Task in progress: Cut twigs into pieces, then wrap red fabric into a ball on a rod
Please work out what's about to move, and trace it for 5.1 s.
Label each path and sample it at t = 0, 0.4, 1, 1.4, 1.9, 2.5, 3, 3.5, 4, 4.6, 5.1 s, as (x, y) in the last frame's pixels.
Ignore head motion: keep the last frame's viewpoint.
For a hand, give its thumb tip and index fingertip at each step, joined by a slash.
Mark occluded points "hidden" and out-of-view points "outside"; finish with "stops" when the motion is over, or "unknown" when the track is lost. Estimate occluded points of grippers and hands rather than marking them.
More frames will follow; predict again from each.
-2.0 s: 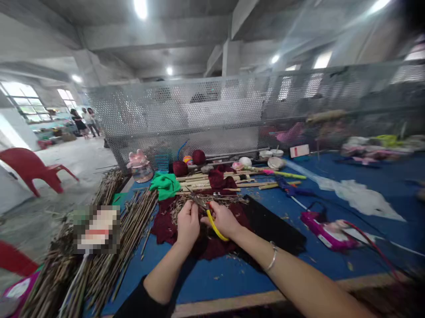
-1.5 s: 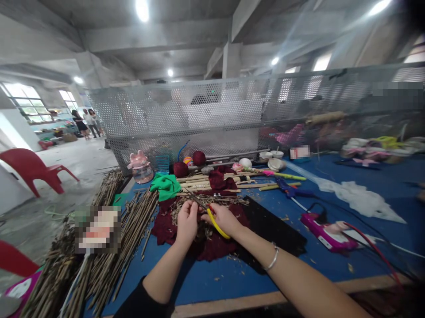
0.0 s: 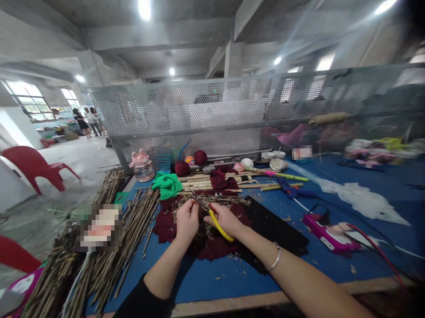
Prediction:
yellow and red handled scissors: (210, 212) (211, 207) (225, 194) (229, 196) (229, 196) (218, 204) (226, 195) (220, 200) (222, 199) (227, 192) (223, 197)
short brown twig: (196, 201) (193, 199) (185, 195) hidden hidden hidden hidden hidden hidden hidden hidden
small bunch of twig stubs: hidden hidden hidden hidden hidden (189, 196) (179, 192) (195, 198) (193, 203) (200, 206) (202, 210)
left hand: (197, 204)/(201, 208) (193, 201)/(195, 209) (185, 199)/(185, 198) (188, 196)/(183, 191) (175, 193)/(178, 198) (196, 198)/(196, 195) (183, 194)/(185, 197) (199, 200)/(197, 194) (198, 201)/(198, 208) (208, 203)/(207, 205) (213, 211)/(214, 205)
right hand: (204, 219)/(214, 217) (208, 212)/(216, 213) (230, 200)/(230, 198) (223, 203)/(226, 199) (225, 204)/(226, 199) (212, 211)/(214, 206) (223, 202)/(224, 197) (210, 207)/(216, 202) (215, 207)/(218, 201) (213, 204)/(219, 198) (211, 206)/(218, 200)

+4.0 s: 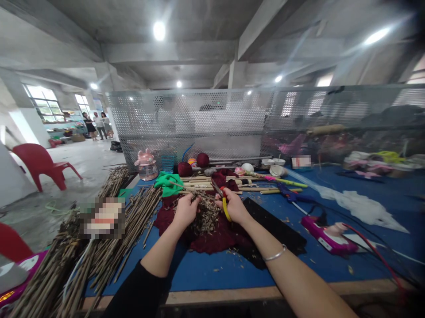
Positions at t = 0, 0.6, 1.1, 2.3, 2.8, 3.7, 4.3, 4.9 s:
yellow and red handled scissors: (222, 196) (228, 189) (224, 193) (232, 188) (222, 194) (230, 189) (232, 190) (234, 189)
long thin twig: hidden (221, 174) (215, 178) (222, 184) (219, 182) (224, 179) stops
small bunch of twig stubs: (195, 198) (201, 200) (204, 205) (204, 203) (203, 206) (194, 198) (202, 206) (203, 207)
left hand: (200, 196)/(199, 203) (209, 197)/(208, 201) (213, 205)/(215, 201) (211, 202)/(211, 205) (208, 207)/(211, 210) (202, 196)/(200, 203) (214, 209)/(209, 213) (211, 209)/(209, 213)
right hand: (216, 203)/(219, 198) (214, 198)/(220, 195) (212, 201)/(219, 197) (216, 195)/(222, 195) (209, 201)/(216, 200) (214, 197)/(221, 197) (216, 195)/(222, 197) (218, 193)/(224, 194)

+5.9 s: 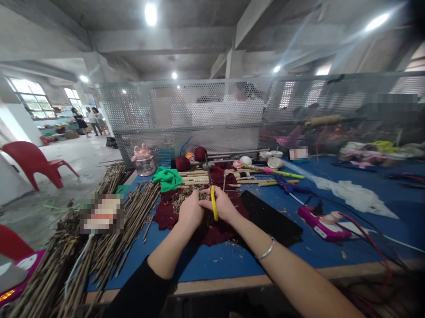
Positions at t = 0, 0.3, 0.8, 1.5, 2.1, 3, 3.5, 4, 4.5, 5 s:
yellow and red handled scissors: (212, 187) (217, 189) (223, 188) (221, 194) (216, 199) (226, 206) (218, 207) (221, 208) stops
small bunch of twig stubs: (201, 196) (205, 203) (203, 197) (188, 183) (196, 188) (196, 191) (198, 192) (199, 195) (194, 190) (199, 194)
left hand: (198, 204)/(200, 198) (208, 206)/(208, 200) (207, 197)/(204, 193) (192, 185)/(188, 184) (198, 189)/(196, 188) (198, 191)/(196, 190) (201, 194)/(197, 192) (201, 195)/(197, 195) (197, 191)/(195, 189) (200, 195)/(198, 196)
right hand: (201, 202)/(207, 195) (204, 198)/(212, 192) (209, 195)/(218, 191) (213, 196)/(219, 202) (210, 203)/(220, 213) (219, 199)/(227, 221) (212, 196)/(221, 221) unknown

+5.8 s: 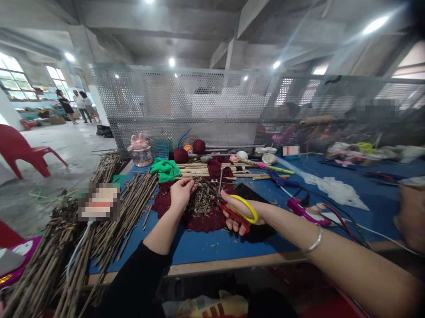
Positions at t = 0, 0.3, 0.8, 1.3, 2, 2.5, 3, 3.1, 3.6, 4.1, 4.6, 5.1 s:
yellow and red handled scissors: (227, 202) (221, 202) (220, 203) (219, 205) (230, 183) (229, 184) (220, 188) (219, 189) (230, 183) (225, 183) (221, 178) (227, 177)
small bunch of twig stubs: (193, 180) (198, 183) (196, 182) (197, 186) (183, 176) hidden hidden hidden hidden hidden hidden hidden
left hand: (196, 181)/(194, 180) (201, 184)/(197, 184) (200, 181)/(198, 184) (199, 185)/(193, 185) (184, 179)/(184, 175) (206, 180)/(205, 182) (194, 175)/(192, 180) (195, 178)/(194, 183) (159, 171)/(151, 169) (197, 193)/(197, 187) (193, 179)/(194, 176) (205, 179)/(206, 180)
right hand: (222, 189)/(226, 215) (215, 191)/(221, 217) (215, 191)/(219, 216) (211, 196)/(222, 213) (221, 187)/(232, 192) (223, 182)/(228, 188) (215, 192)/(221, 192) (214, 195)/(220, 193) (223, 182)/(226, 187) (222, 187)/(225, 187) (222, 184)/(223, 183) (227, 183)/(228, 182)

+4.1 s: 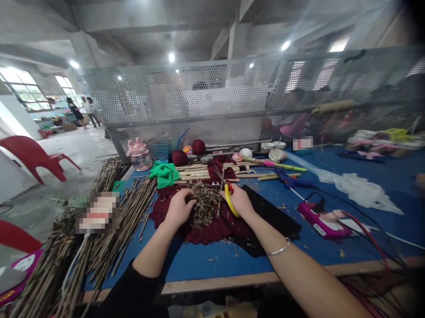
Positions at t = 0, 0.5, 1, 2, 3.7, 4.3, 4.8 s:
yellow and red handled scissors: (226, 188) (222, 181) (229, 180) (238, 177) hidden (249, 178) (233, 182)
long thin twig: hidden hidden hidden (211, 183) (206, 186) (206, 191) (219, 214)
left hand: (194, 201)/(195, 194) (190, 186)/(192, 182) (204, 183)/(206, 184) (210, 189)/(209, 193) (200, 171)/(198, 174) (202, 185)/(199, 190) (188, 180)/(188, 184)
right hand: (222, 192)/(226, 192) (224, 188)/(224, 187) (229, 187)/(230, 185) (222, 178)/(226, 178) unknown

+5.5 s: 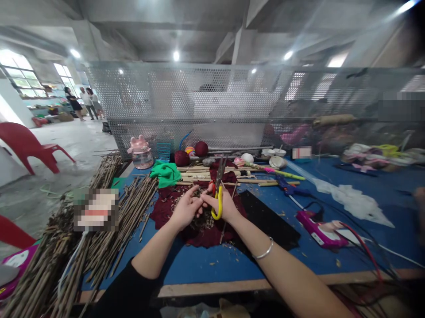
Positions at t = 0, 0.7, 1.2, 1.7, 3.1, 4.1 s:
yellow and red handled scissors: (218, 189) (232, 205) (224, 207) (226, 210) (227, 224) (228, 232)
short brown twig: (200, 196) (194, 190) (195, 194) (194, 194) (197, 194) (194, 191)
left hand: (206, 198)/(201, 187) (195, 189)/(193, 190) (198, 194)/(197, 196) (194, 195)/(195, 197) (196, 194)/(194, 194) (193, 193)/(191, 191)
right hand: (203, 197)/(210, 192) (221, 207)/(230, 212) (213, 203)/(228, 221) (214, 207)/(232, 223) (216, 206)/(225, 236) (217, 212)/(225, 241)

